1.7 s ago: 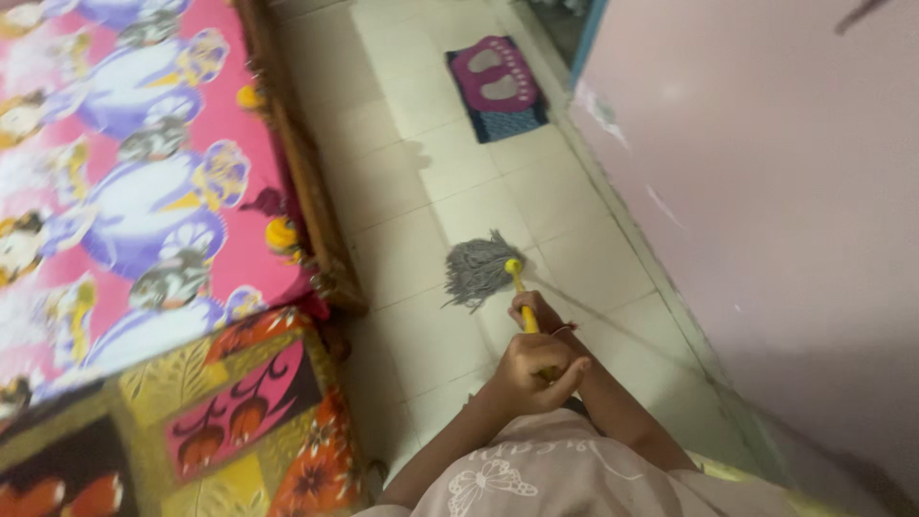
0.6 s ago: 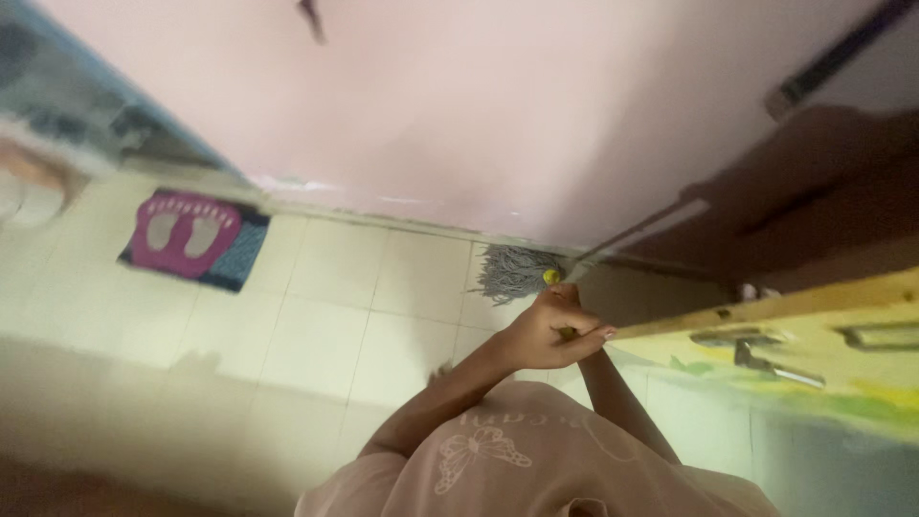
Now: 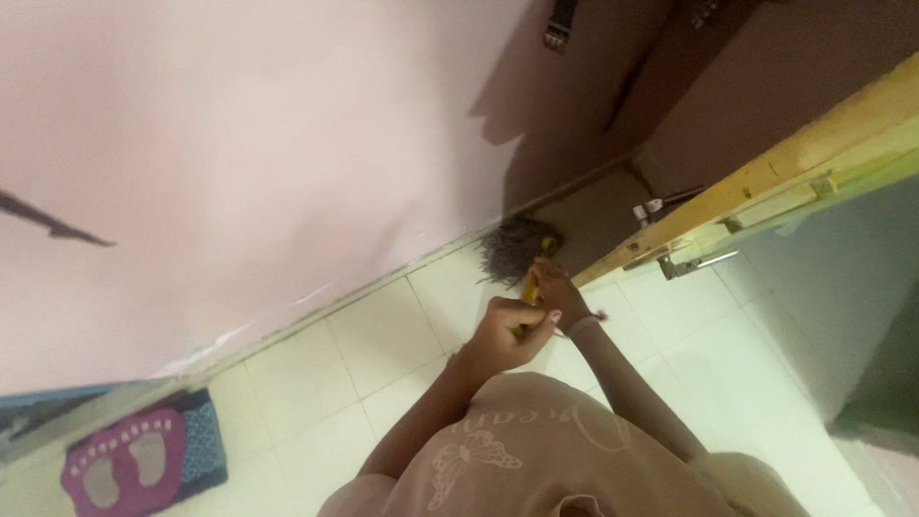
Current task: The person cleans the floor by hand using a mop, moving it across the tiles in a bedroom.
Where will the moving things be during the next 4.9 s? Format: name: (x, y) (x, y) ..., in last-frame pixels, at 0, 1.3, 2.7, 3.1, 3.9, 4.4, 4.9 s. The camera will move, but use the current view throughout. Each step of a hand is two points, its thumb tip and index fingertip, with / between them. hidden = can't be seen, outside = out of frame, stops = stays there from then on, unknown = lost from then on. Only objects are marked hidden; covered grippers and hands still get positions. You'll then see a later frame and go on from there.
string mop with yellow handle: (546, 248) (512, 139) (454, 311) (410, 348) outside outside outside
yellow door with tulip print: (768, 201) (685, 61) (577, 241) stops
left hand: (556, 319)/(532, 342) (538, 273)/(505, 297) (508, 341)/(507, 353) (525, 396)/(512, 431) outside outside (448, 486)/(466, 493)
right hand: (515, 293)/(519, 275) (598, 39)/outside (450, 340)/(458, 332) (415, 374)/(426, 369) outside outside (396, 498)/(398, 481)

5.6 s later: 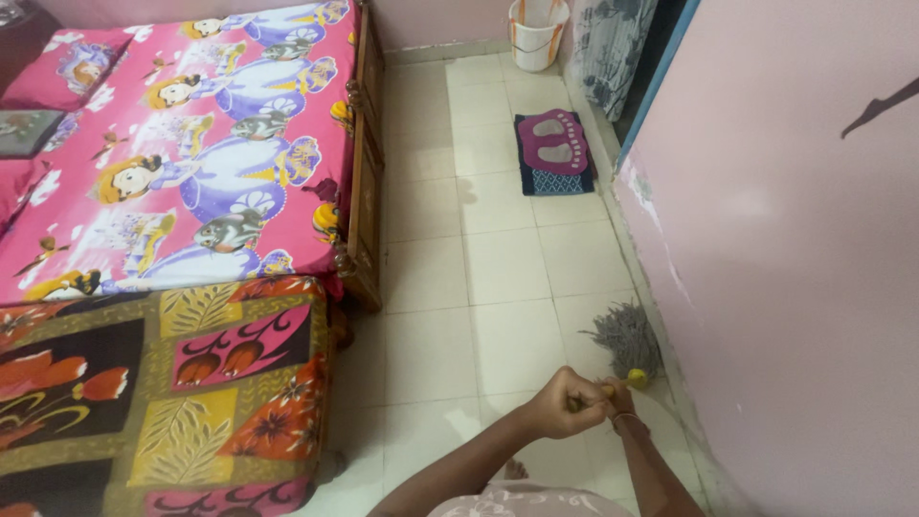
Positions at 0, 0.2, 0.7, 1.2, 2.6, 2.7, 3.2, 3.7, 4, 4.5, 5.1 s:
string mop with yellow handle: (636, 378) (592, 376) (413, 359) (278, 410) (656, 452) (659, 455) (566, 470) outside outside outside outside
left hand: (600, 409)/(578, 423) (553, 402)/(535, 421) (418, 443)/(393, 465) (349, 469)/(338, 489) (603, 475)/(569, 478) (602, 478)/(567, 481) outside outside outside outside outside
right hand: (590, 377)/(596, 385) (554, 373)/(558, 386) (425, 388)/(432, 387) (333, 429)/(341, 425) (602, 435)/(614, 442) (600, 438)/(610, 445) (532, 454)/(530, 456) outside/(377, 515) outside outside outside

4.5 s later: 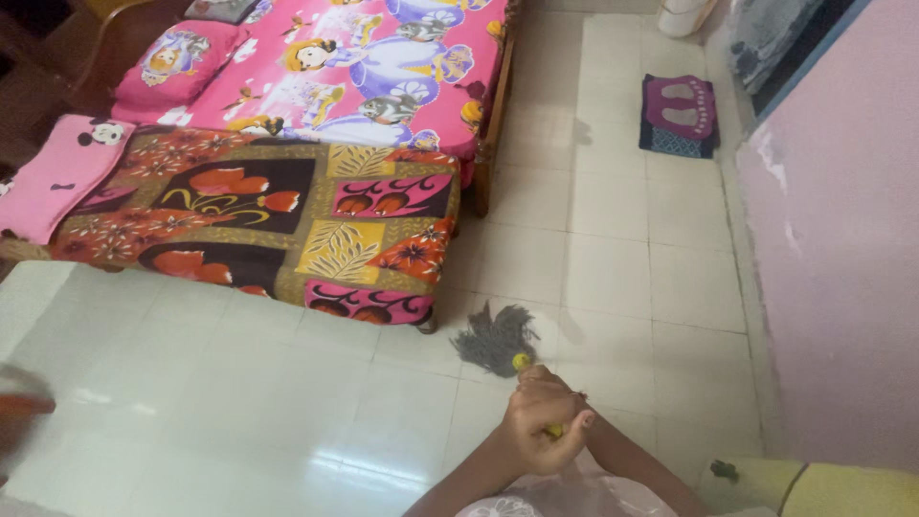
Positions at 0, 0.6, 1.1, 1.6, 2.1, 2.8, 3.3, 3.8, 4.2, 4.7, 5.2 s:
string mop with yellow handle: (521, 362) (735, 398) (784, 428) (721, 417) (602, 357) (484, 383) (574, 435) (748, 503) outside (569, 453) (485, 389)
left hand: (588, 413)/(566, 434) (810, 498)/(784, 497) (770, 482)/(726, 470) (668, 430)/(631, 437) (636, 427)/(605, 438) (691, 493)/outside outside outside outside outside (558, 495)/outside
right hand: (540, 397)/(526, 395) (682, 408)/(675, 400) (708, 410)/(710, 418) (643, 397)/(645, 410) (575, 373)/(581, 380) (503, 411)/(507, 413) (570, 456)/(576, 448) (673, 481)/(677, 482) (651, 486)/(657, 496) (546, 471)/(550, 450) (473, 420)/(484, 424)

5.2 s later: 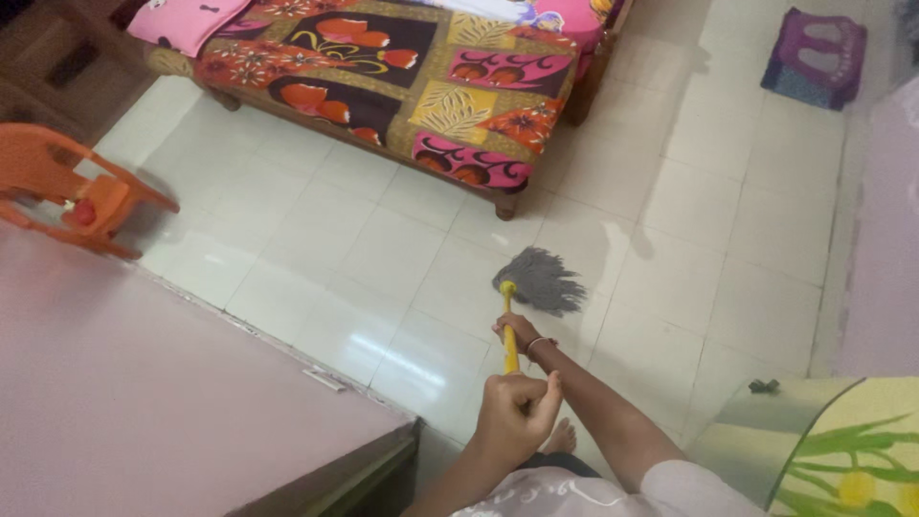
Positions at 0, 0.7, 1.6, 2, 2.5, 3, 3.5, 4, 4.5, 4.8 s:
string mop with yellow handle: (507, 290) (444, 299) (665, 379) (700, 417) (675, 422) (544, 351) (395, 349) (473, 373) (631, 421) (692, 454)
left hand: (559, 380)/(534, 412) (606, 385)/(579, 406) (732, 458)/(679, 455) (772, 504)/(717, 494) (723, 506)/(672, 507) (598, 454)/(559, 472) (525, 440)/(499, 473) (612, 495)/(568, 501) outside outside
right hand: (485, 325)/(494, 331) (459, 341)/(466, 342) (649, 394)/(639, 385) (698, 424)/(671, 402) (654, 428)/(635, 425) (528, 388)/(532, 365) (420, 386)/(415, 359) (504, 421)/(503, 392) (634, 461)/(638, 438) (672, 486)/(669, 464)

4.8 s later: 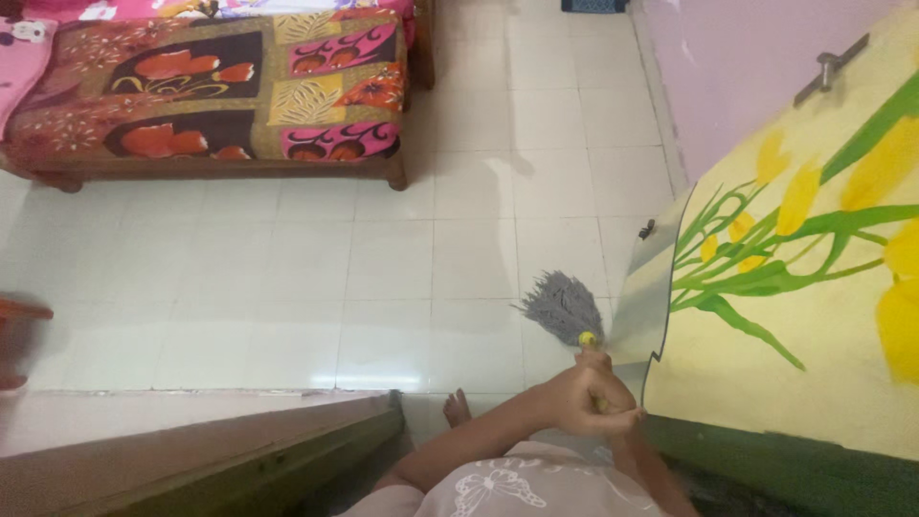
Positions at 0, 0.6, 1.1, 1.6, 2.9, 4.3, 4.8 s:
string mop with yellow handle: (587, 339) (594, 368) (465, 356) (363, 400) (653, 411) (632, 219) (654, 132)
left hand: (637, 416)/(600, 420) (576, 399)/(544, 409) (432, 428)/(407, 446) (436, 506)/outside outside (602, 332)/(570, 327) (667, 234)/(639, 238)
right hand: (595, 377)/(590, 361) (547, 373)/(554, 372) (444, 368)/(454, 368) (416, 408)/(426, 407) (595, 417)/(603, 420) (582, 279)/(586, 281) (613, 203)/(619, 207)

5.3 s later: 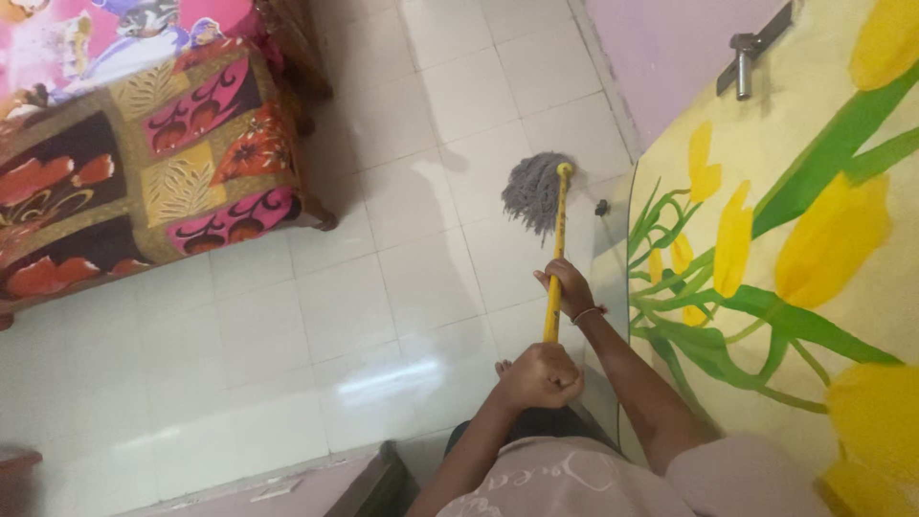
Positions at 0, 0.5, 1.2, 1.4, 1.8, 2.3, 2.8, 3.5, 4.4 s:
string mop with yellow handle: (564, 172) (611, 143) (595, 107) (577, 96) (611, 129) (561, 212) (412, 287) (286, 402) (526, 403)
left hand: (581, 374)/(552, 385) (580, 350)/(560, 359) (587, 216)/(567, 229) (602, 226)/(582, 238) (587, 252)/(559, 258) (509, 323)/(485, 336) (439, 398)/(433, 411) (437, 471)/(434, 492) outside
right hand: (537, 274)/(551, 281) (562, 254)/(568, 262) (552, 177)/(562, 183) (554, 176)/(563, 182) (570, 198)/(579, 208) (515, 248)/(524, 260) (418, 313)/(429, 318) (367, 394)/(376, 395) (541, 406)/(532, 392)

